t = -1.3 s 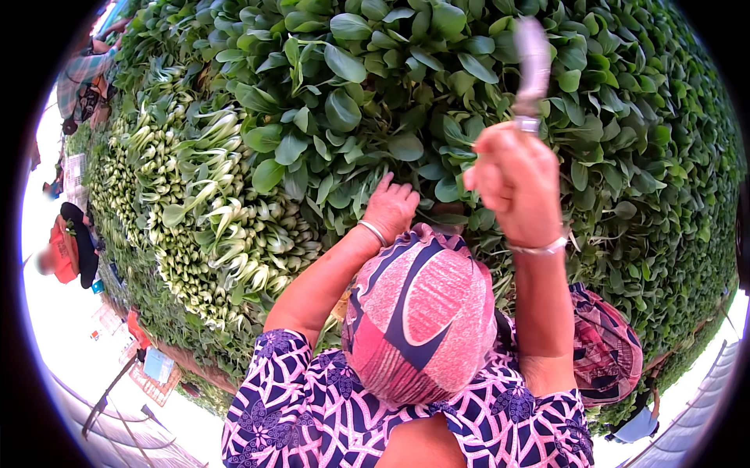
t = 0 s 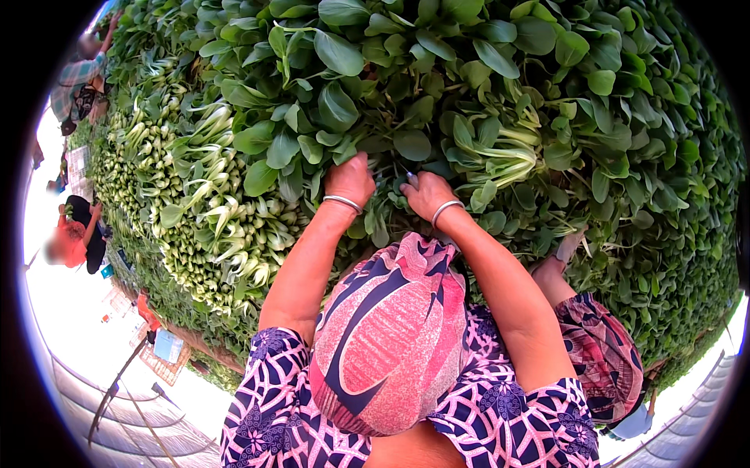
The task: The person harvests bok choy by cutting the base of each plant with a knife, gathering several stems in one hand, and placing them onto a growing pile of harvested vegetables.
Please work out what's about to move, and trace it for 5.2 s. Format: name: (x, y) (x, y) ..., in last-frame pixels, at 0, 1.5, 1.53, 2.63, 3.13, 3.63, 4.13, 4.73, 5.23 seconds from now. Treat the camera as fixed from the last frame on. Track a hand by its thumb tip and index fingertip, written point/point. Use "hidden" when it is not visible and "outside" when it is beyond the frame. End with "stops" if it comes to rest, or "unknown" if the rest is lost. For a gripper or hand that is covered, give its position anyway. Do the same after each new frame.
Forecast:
curved knife with wooden handle: (411, 179) (404, 177) (404, 177) (408, 179) (414, 154) (384, 135) (420, 115) (410, 182) (403, 180)
bunch of bok choy: (357, 158) (352, 157) (352, 157) (362, 156) (363, 176) (358, 189) (390, 161) (369, 190) (368, 198)
left hand: (366, 171)/(361, 166) (363, 170)/(361, 166) (363, 170)/(361, 166) (365, 173)/(364, 168) (359, 187)/(354, 185) (357, 198)/(349, 190) (399, 170)/(397, 137) (361, 198)/(365, 182) (359, 205)/(366, 178)
right hand: (401, 186)/(415, 188) (395, 187)/(407, 185) (395, 187)/(407, 186) (402, 189)/(413, 188) (410, 187)/(421, 187) (378, 179)/(384, 172) (398, 165)/(404, 156) (403, 195)/(421, 197) (398, 192)/(411, 192)

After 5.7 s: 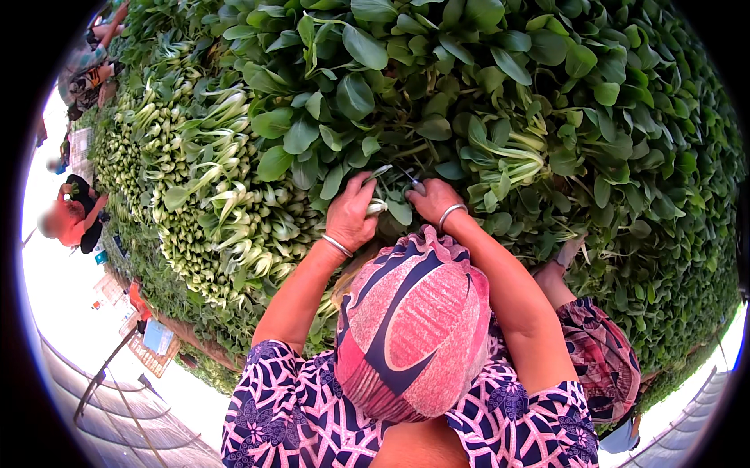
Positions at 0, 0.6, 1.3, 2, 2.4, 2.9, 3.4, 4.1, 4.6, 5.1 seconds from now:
curved knife with wooden handle: (415, 183) (446, 131) (409, 155) (404, 150) (412, 160) (410, 125) (418, 112) (409, 161) (432, 144) (434, 130)
bunch of bok choy: (375, 204) (380, 212) (364, 164) (361, 166) (366, 178) (374, 218) (385, 170) (369, 163) (337, 158) (358, 168)
left hand: (373, 212)/(375, 181) (398, 218)/(396, 177) (357, 170)/(362, 147) (357, 171)/(362, 147) (364, 185)/(367, 159) (371, 225)/(379, 194) (397, 180)/(388, 150) (384, 171)/(379, 156) (350, 155)/(343, 140) (375, 181)/(370, 154)
right hand: (410, 194)/(420, 193) (419, 165)/(423, 166) (399, 166)/(412, 170) (402, 165)/(411, 162) (407, 171)/(417, 167) (396, 151)/(402, 154) (399, 154)/(409, 155) (414, 186)/(431, 183) (427, 173)/(445, 174) (419, 174)/(423, 158)

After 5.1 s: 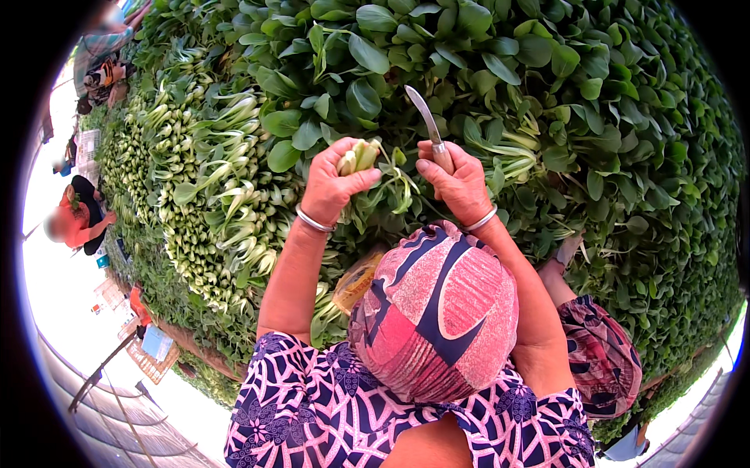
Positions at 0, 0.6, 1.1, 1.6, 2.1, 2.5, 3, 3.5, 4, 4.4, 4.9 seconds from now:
curved knife with wooden handle: (431, 129) (424, 156) (400, 162) (384, 149) (385, 147) (389, 150) (388, 149) (393, 157) (397, 164) (408, 158) (437, 163)
bunch of bok choy: (361, 161) (363, 178) (341, 167) (337, 174) (336, 177) (335, 178) (335, 179) (335, 180) (342, 170) (331, 188) (340, 173)
left hand: (377, 174)/(373, 149) (360, 183)/(364, 166) (335, 172)/(334, 158) (335, 179)/(331, 165) (337, 184)/(331, 171) (340, 186)/(331, 172) (340, 187)/(330, 174) (340, 187)/(332, 173) (348, 180)/(343, 167) (338, 199)/(331, 179) (350, 188)/(347, 168)
right hand: (418, 169)/(421, 156) (424, 192)/(432, 192) (400, 180)/(416, 181) (376, 154)/(393, 156) (378, 152)/(394, 153) (382, 156)/(397, 156) (382, 156)/(397, 158) (373, 154)/(383, 155) (395, 175)/(409, 178) (405, 180)/(420, 184) (430, 187)/(443, 193)

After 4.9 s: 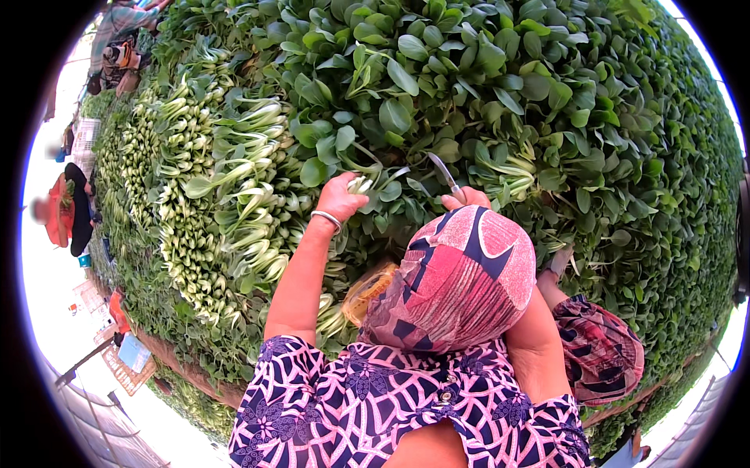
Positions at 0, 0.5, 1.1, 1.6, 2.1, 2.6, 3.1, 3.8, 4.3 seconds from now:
curved knife with wooden handle: (450, 180) (457, 181) (472, 171) (481, 173) (532, 110) (396, 89) (397, 100) (418, 92) (404, 97)
bunch of bok choy: (357, 186) (352, 187) (342, 200) (364, 189) (345, 192) (346, 212) (342, 259) (401, 161) (355, 197)
left hand: (367, 200)/(363, 182) (363, 199)/(356, 182) (348, 212)/(342, 203) (362, 196)/(359, 187) (359, 197)/(353, 189) (361, 216)/(354, 207) (356, 252)/(365, 229) (400, 167)/(398, 163) (366, 197)/(366, 179)
right hand: (444, 201)/(454, 207) (449, 201)/(464, 211) (464, 192)/(474, 201) (473, 193)/(484, 204) (520, 143)/(533, 161) (396, 136)/(436, 139) (402, 140)/(435, 137) (421, 118)/(445, 110) (410, 122)/(435, 114)

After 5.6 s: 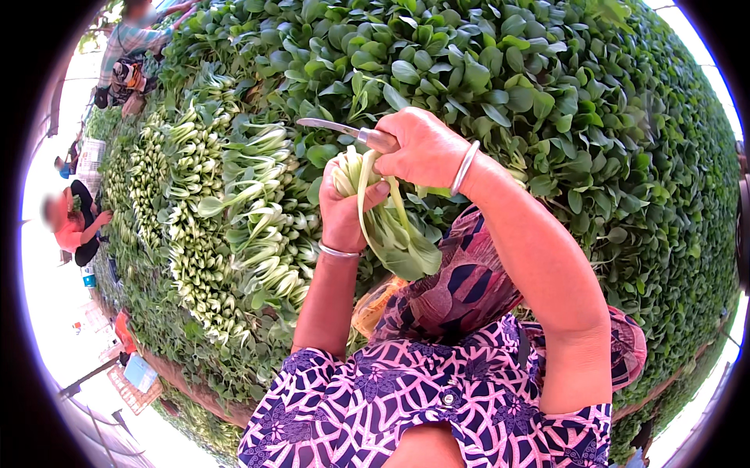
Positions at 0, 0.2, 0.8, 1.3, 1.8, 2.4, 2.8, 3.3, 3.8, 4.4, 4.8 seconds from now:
curved knife with wooden handle: (352, 132) (362, 130) (378, 150) (376, 135) (575, 127) (632, 224) (635, 218) (613, 206) (594, 193) (540, 191) (445, 170)
bunch of bok choy: (377, 205) (368, 213) (361, 210) (363, 213) (393, 156) (504, 185) (504, 177) stops
left hand: (387, 185)/(368, 158) (367, 184)/(368, 166) (344, 173)/(359, 169) (346, 179)/(356, 171) (399, 137)/(384, 113) (513, 183)/(521, 146) (529, 157)/(531, 139) (379, 208)/(375, 188) (369, 213)/(369, 199) (377, 212)/(375, 197) (376, 217)/(376, 201)
right hand: (385, 164)/(399, 151) (393, 158)/(398, 148) (408, 162)/(407, 158) (404, 145)/(407, 140) (568, 168)/(577, 170) (621, 256)/(629, 247) (621, 249)/(628, 242) (603, 241)/(610, 233) (589, 233)/(595, 224) (542, 224)/(552, 215) (458, 198)/(472, 188)

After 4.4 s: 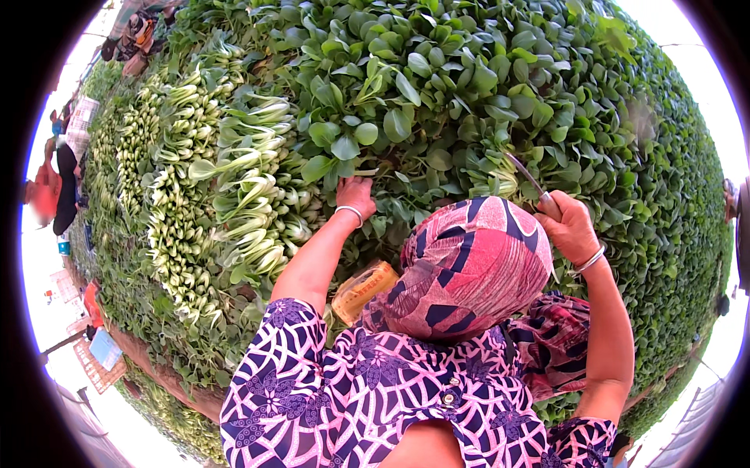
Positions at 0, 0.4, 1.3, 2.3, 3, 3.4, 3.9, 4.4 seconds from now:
curved knife with wooden handle: (537, 188) (448, 159) (412, 164) hidden (367, 153) (363, 153) hidden hidden
left hand: (369, 198)/(369, 183) (368, 203)/(370, 187) (342, 148)/(335, 125) (317, 118)/(313, 138) (318, 124)/(315, 141) (317, 125)/(315, 141) (317, 128)/(314, 142) (318, 131)/(314, 141)
right hand: (536, 218)/(546, 211) (458, 187)/(471, 180) (411, 186)/(419, 188) (370, 152)/(378, 155) (355, 154)/(364, 161) (354, 153)/(364, 161) (352, 150)/(362, 156) (353, 160)/(362, 162)

